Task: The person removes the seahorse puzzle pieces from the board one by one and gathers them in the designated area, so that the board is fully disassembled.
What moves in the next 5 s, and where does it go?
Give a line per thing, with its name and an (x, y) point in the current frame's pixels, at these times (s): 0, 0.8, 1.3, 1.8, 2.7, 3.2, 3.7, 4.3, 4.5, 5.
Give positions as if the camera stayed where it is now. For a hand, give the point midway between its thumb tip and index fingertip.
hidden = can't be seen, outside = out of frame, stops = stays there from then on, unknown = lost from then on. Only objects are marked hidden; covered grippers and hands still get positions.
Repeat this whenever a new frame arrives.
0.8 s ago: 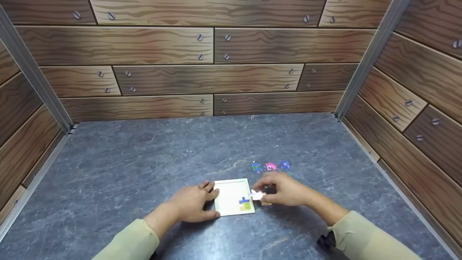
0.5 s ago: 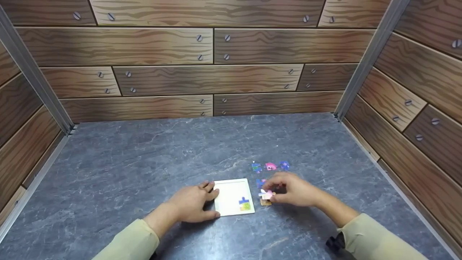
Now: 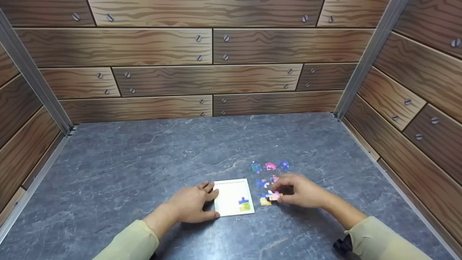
right hand: (279, 197) (285, 199) (286, 199) (276, 198) (251, 206) stops

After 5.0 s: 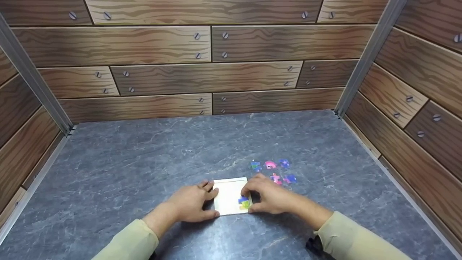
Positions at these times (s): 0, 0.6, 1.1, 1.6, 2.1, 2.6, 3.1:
blue and yellow-green puzzle piece: (244, 203) (244, 203) (245, 203) (245, 203) (247, 200) (267, 192) (291, 192)
right hand: (251, 205) (252, 206) (252, 205) (253, 206) (255, 202) (273, 194) (295, 194)

